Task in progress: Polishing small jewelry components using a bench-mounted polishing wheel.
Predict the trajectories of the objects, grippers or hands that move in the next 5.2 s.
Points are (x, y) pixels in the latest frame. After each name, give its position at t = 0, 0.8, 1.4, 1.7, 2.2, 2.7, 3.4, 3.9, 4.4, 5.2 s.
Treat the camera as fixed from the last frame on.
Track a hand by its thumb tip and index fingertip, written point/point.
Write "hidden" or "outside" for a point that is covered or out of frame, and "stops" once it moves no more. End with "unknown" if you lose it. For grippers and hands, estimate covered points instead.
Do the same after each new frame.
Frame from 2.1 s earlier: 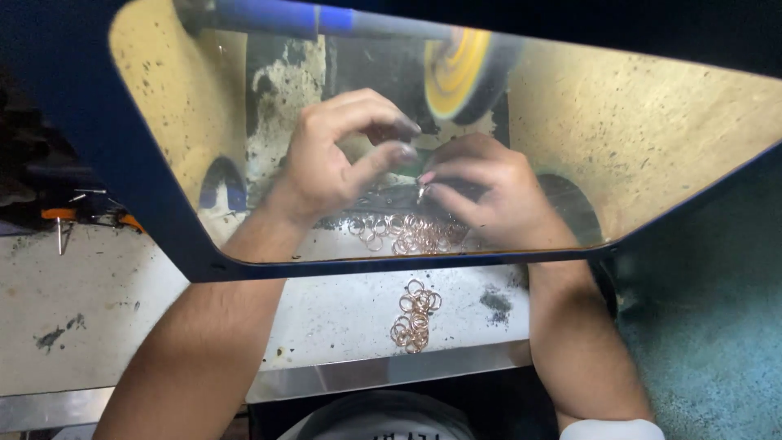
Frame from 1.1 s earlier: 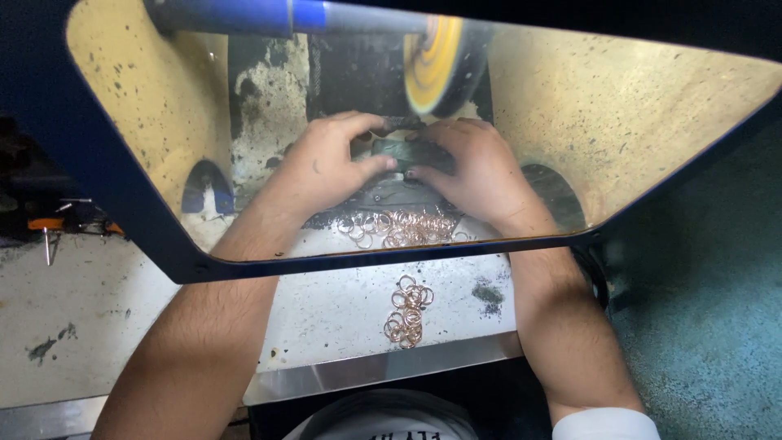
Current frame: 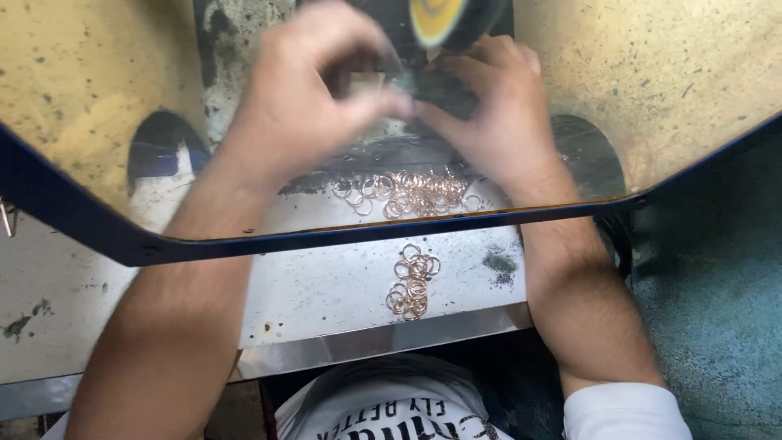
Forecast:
green polishing compound block: (437, 90) (407, 102) hidden hidden hidden hidden hidden hidden hidden hidden
small rose-gold ring: hidden hidden (411, 91) (420, 101) (427, 106) (420, 102) (436, 66) (420, 50) (421, 50) (433, 84)
left hand: (416, 113)/(392, 66) (400, 243)/(390, 255) (401, 103)/(401, 85) (418, 115)/(421, 99) (428, 120)/(438, 80) (419, 124)/(420, 78) (448, 79)/(449, 81) (431, 67)/(432, 68) (425, 52)/(428, 60) (431, 89)/(434, 95)
right hand: (414, 109)/(431, 74) (401, 117)/(423, 91) (420, 112)/(421, 88) (431, 102)/(430, 87) (438, 104)/(428, 110) (445, 100)/(422, 107) (443, 75)/(430, 74) (434, 68)/(425, 70) (431, 60)/(422, 64) (440, 101)/(437, 87)

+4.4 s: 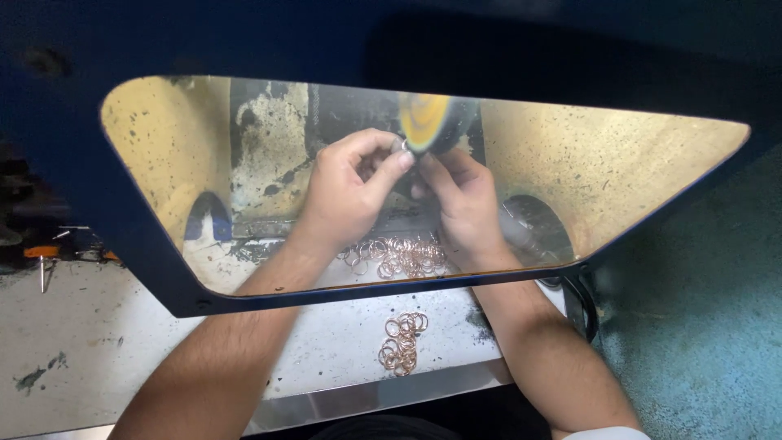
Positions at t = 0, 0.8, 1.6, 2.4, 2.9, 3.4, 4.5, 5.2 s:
small rose-gold ring: (408, 147) (418, 172) (416, 163) (425, 176) (423, 174) (420, 164) (416, 154) (422, 154)
left hand: (411, 150)/(414, 155) (416, 178)/(419, 182) (417, 171)/(415, 159) (420, 178)/(420, 168) (423, 182)/(418, 178) (420, 168)/(417, 166) (416, 154)/(410, 156) (420, 155)/(415, 161)
right hand: (416, 153)/(409, 156) (423, 184)/(421, 173) (419, 172)/(414, 162) (430, 186)/(426, 181) (432, 182)/(425, 176) (429, 168)/(427, 163) (422, 155)/(409, 156) (424, 152)/(407, 155)

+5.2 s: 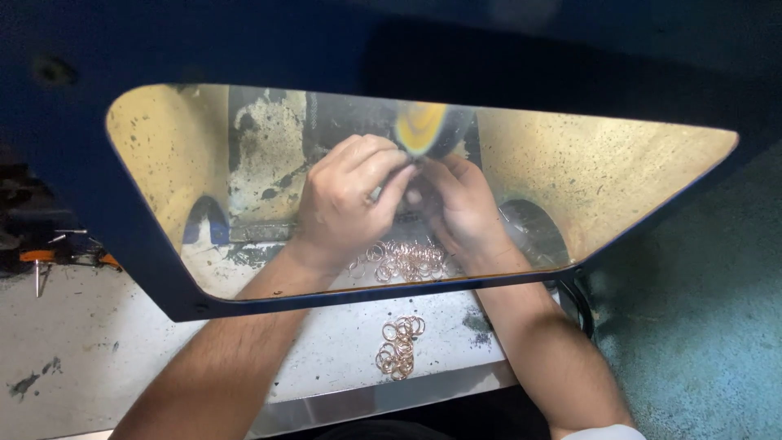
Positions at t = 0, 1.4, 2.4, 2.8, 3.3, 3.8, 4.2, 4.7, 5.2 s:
small rose-gold ring: (415, 160) (405, 156) (414, 163) (407, 157) (424, 188) (410, 176) (406, 170) (409, 164) (410, 174)
left hand: (413, 161)/(408, 167) (398, 156)/(402, 156) (407, 161)/(412, 164) (403, 154)/(403, 158) (417, 186)/(417, 187) (401, 180)/(399, 169) (400, 172)/(400, 166) (414, 173)/(414, 169) (403, 179)/(411, 179)
right hand: (418, 157)/(401, 160) (412, 164)/(404, 172) (421, 170)/(411, 166) (413, 163)/(405, 166) (423, 196)/(427, 190) (420, 181)/(419, 172) (408, 170)/(400, 165) (410, 176)/(407, 167) (403, 190)/(401, 180)

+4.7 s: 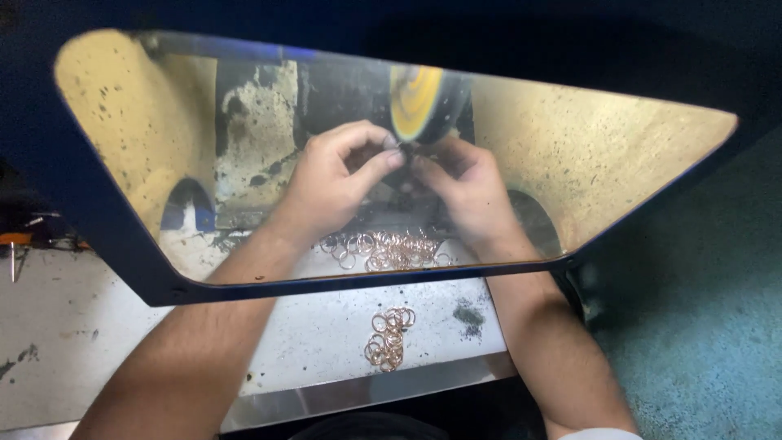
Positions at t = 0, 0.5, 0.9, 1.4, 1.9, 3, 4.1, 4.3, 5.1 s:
left hand: (409, 159)/(409, 155) (398, 164)/(405, 165) (411, 171)/(415, 164) (400, 148)/(402, 147) (390, 140)/(393, 143) (404, 153)/(410, 155) stops
right hand: (405, 162)/(403, 154) (398, 177)/(396, 168) (407, 172)/(402, 164) (412, 150)/(399, 144) (406, 147)/(392, 141) (413, 161)/(413, 148) (414, 153)/(419, 152) stops

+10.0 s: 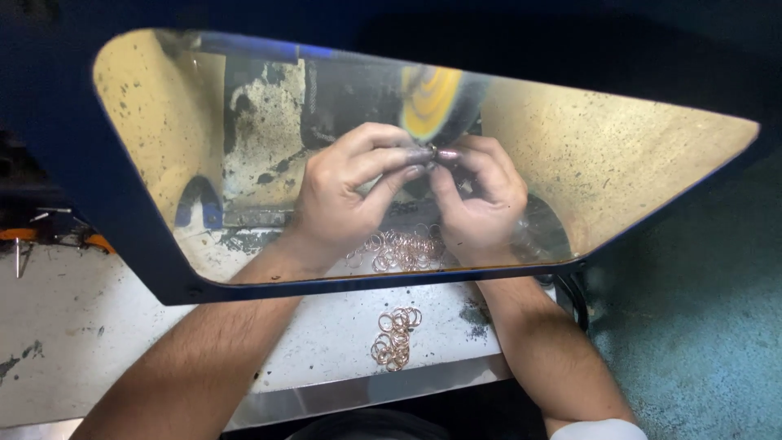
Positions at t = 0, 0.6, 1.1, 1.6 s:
small rose-gold ring: (433, 154) (429, 149) (433, 161) (420, 142)
left hand: (420, 155)/(422, 158) (418, 154)/(422, 157) (422, 167)/(420, 158) (415, 145)/(414, 144)
right hand: (429, 152)/(436, 148) (429, 150)/(437, 149) (439, 166)/(443, 160) (427, 143)/(420, 141)

